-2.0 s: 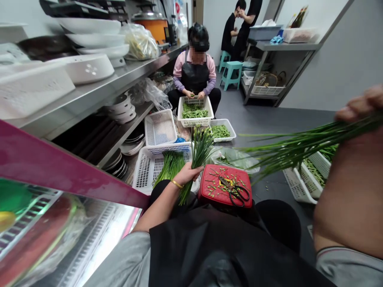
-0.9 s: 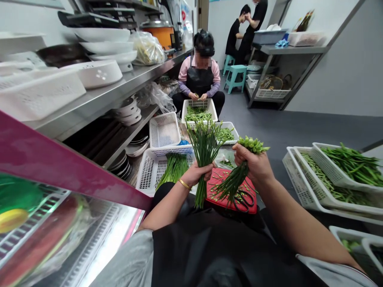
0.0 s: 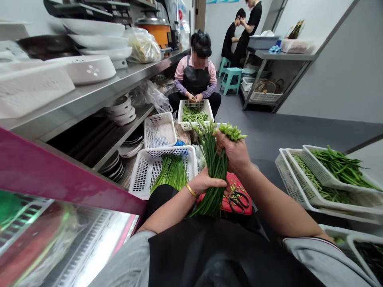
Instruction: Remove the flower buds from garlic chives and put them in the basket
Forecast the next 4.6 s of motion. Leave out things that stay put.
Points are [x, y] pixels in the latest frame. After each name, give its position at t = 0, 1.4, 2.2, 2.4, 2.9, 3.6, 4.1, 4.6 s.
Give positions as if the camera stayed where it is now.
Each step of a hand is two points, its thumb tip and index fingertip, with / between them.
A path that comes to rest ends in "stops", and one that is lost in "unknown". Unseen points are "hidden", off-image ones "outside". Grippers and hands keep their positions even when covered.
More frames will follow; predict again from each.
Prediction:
bunch of garlic chives: [215, 167] [270, 154] [238, 174] [222, 153] [215, 160] [231, 169] [235, 174] [239, 179]
black scissors: [234, 196] [234, 196] [234, 196] [234, 196] [232, 194] [279, 207] [254, 199] [260, 200]
left hand: [225, 184]/[226, 178] [260, 175]/[256, 171] [243, 186]/[242, 182] [232, 167]/[230, 164] [230, 164]/[229, 163] [243, 175]/[240, 174] [247, 178]/[241, 179] [251, 186]/[239, 185]
right hand: [215, 131]/[220, 144] [272, 142]/[266, 141] [250, 132]/[241, 137] [247, 167]/[246, 167] [241, 205]/[240, 201] [278, 205]/[281, 211] [259, 201]/[257, 202] [258, 194]/[259, 201]

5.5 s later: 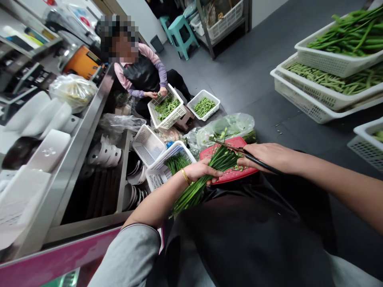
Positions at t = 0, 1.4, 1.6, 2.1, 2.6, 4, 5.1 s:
bunch of garlic chives: [206, 174] [194, 181] [195, 177] [197, 177] [197, 178] [194, 152] [177, 163]
black scissors: [247, 155] hidden [237, 158] [239, 161] [238, 162] [240, 176] [236, 183]
left hand: [226, 177]/[217, 176] [215, 179]/[209, 177] [218, 174]/[209, 173] [216, 172]/[211, 170] [215, 170]/[212, 168] [195, 152]/[192, 136] [186, 151]/[188, 144]

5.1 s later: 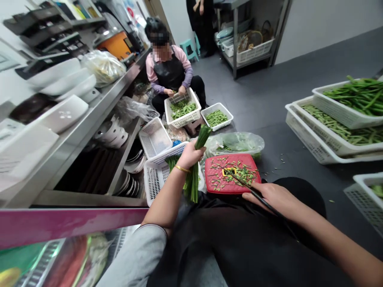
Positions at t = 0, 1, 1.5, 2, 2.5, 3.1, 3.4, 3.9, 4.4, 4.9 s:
bunch of garlic chives: [194, 159] [199, 170] [202, 173] [205, 178] [206, 179] [205, 173] [207, 174] [208, 174] [185, 163] [189, 154]
black scissors: [253, 191] [238, 176] stops
left hand: [207, 150]/[209, 145] [215, 164]/[209, 164] [220, 166]/[211, 168] [224, 173]/[214, 176] [228, 180]/[217, 179] [222, 167]/[213, 169] [221, 168]/[214, 170] [218, 169]/[221, 162] [191, 147]/[194, 145] [182, 125]/[183, 129]
right hand: [241, 188]/[251, 193] [219, 150]/[219, 151] [233, 132]/[230, 128] [224, 152]/[222, 152] [221, 157]/[220, 154] [226, 151]/[229, 155] [233, 140]/[232, 145] [221, 153]/[226, 156] [227, 147]/[225, 132] [187, 160]/[187, 158]

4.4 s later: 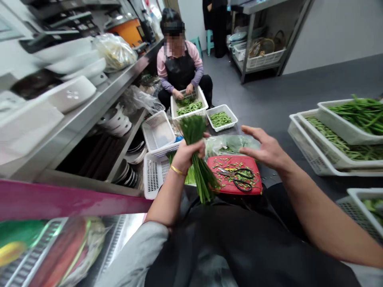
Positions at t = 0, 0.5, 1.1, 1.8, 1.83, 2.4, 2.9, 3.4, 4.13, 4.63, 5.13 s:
bunch of garlic chives: [196, 155] [198, 148] [204, 148] [157, 141] [162, 142] [194, 146] [197, 149] [197, 149] [158, 142] [165, 155] [170, 166]
left hand: [206, 140]/[208, 138] [194, 118]/[194, 123] [201, 135]/[203, 132] [160, 137]/[157, 136] [163, 138]/[161, 138] [194, 143]/[193, 142] [198, 147]/[197, 146] [199, 145]/[197, 144] [164, 142]/[162, 141] unknown
right hand: [242, 143]/[239, 130] [198, 153]/[195, 152] [205, 154]/[199, 156] [207, 155]/[207, 157] [206, 150]/[206, 151] [203, 121]/[203, 121] [205, 125]/[207, 126] [212, 128]/[212, 129] [235, 139]/[234, 139] [228, 153]/[229, 156] [240, 145]/[241, 150]

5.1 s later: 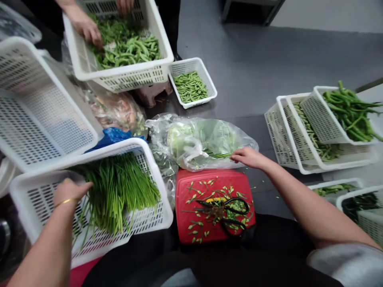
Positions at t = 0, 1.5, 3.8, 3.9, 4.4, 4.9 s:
bunch of garlic chives: [217, 153] [210, 155] [259, 258] outside hidden hidden
left hand: [94, 179]/[90, 176] [218, 168]/[214, 172] [289, 245]/[288, 251] outside unknown
right hand: [232, 159]/[231, 163] [225, 161]/[221, 151] outside/[273, 259] unknown

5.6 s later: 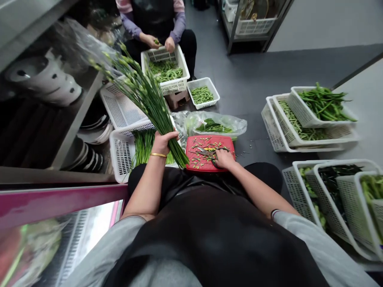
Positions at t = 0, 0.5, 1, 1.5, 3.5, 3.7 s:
black scissors: [214, 155] [220, 148] [212, 161] [230, 162] [223, 148] [223, 148]
bunch of garlic chives: [153, 108] [156, 113] [158, 116] [178, 106] [206, 132] [204, 122]
left hand: [180, 134]/[176, 131] [178, 135]/[175, 133] [181, 136]/[177, 133] [199, 133]/[195, 131] [206, 149]/[204, 146] [206, 148]/[204, 139]
right hand: [215, 157]/[216, 151] [219, 154]/[222, 152] [211, 168]/[214, 166] [226, 160]/[228, 164] unknown

